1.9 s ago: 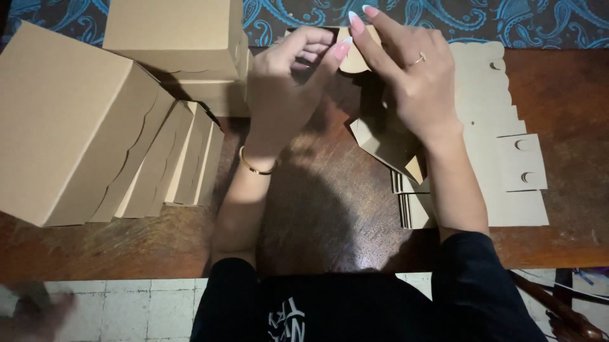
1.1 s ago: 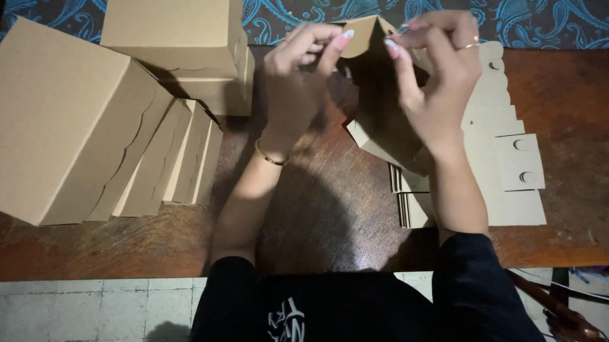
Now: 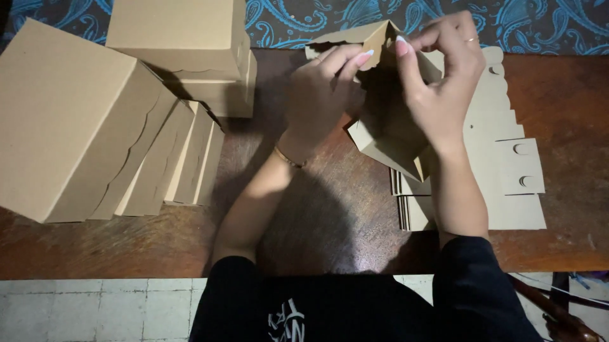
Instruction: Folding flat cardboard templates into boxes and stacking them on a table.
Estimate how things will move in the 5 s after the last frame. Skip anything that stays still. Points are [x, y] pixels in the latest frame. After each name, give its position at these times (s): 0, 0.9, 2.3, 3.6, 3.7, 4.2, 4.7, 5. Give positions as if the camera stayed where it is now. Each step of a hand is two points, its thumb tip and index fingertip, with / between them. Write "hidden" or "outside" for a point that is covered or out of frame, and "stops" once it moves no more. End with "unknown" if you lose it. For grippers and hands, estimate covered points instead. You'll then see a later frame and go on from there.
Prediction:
partly folded cardboard box template: [381, 103] [374, 96] [286, 104] [376, 92] [376, 92] [374, 94] [372, 99] [372, 102]
left hand: [359, 57]/[364, 57] [366, 61]/[361, 63] [384, 95]/[365, 72] [344, 73]/[335, 11] [345, 72]/[335, 12] [341, 80]/[333, 12] [349, 77]/[339, 14] [349, 80]/[333, 9]
right hand: [400, 36]/[409, 56] [388, 47]/[393, 53] [391, 104]/[396, 81] [433, 21]/[461, 45] [433, 18]/[454, 47] [435, 19]/[442, 42] [437, 14]/[444, 47] [441, 10]/[455, 47]

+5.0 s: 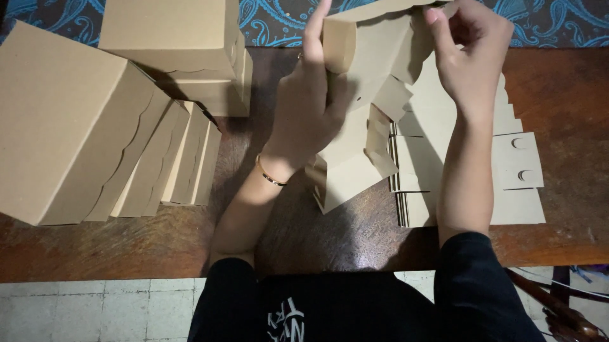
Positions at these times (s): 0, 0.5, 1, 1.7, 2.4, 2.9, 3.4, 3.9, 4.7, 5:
partly folded cardboard box template: [366, 100] [360, 109] [360, 107] [367, 118] [352, 116] [353, 116] [354, 114] [352, 113] [347, 120] [347, 131]
left hand: [342, 78]/[324, 7] [335, 74]/[324, 5] [362, 60]/[336, 5] [371, 87]/[393, 33] [353, 56]/[333, 76] [356, 61]/[337, 75] [352, 57]/[333, 75] [353, 57]/[340, 68] [354, 62]/[337, 73] [359, 68]/[343, 76]
right hand: [434, 5]/[449, 43] [439, 9]/[449, 47] [397, 58]/[391, 74] [435, 37]/[435, 75] [377, 49]/[381, 65] [377, 50]/[376, 69] [378, 49]/[381, 71] [377, 52]/[379, 70] [372, 52]/[367, 49] [375, 57]/[363, 48]

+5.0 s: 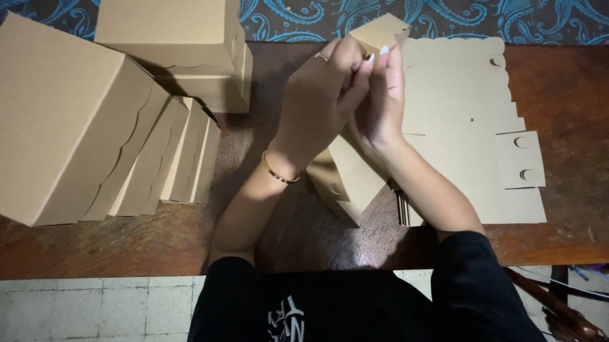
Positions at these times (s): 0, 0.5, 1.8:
partly folded cardboard box template: [352, 131] [380, 128] [376, 127]
left hand: [366, 67]/[349, 75] [392, 91]/[376, 18] [369, 59]/[360, 14]
right hand: [382, 55]/[369, 45] [401, 77]/[399, 82] [384, 64]/[385, 74]

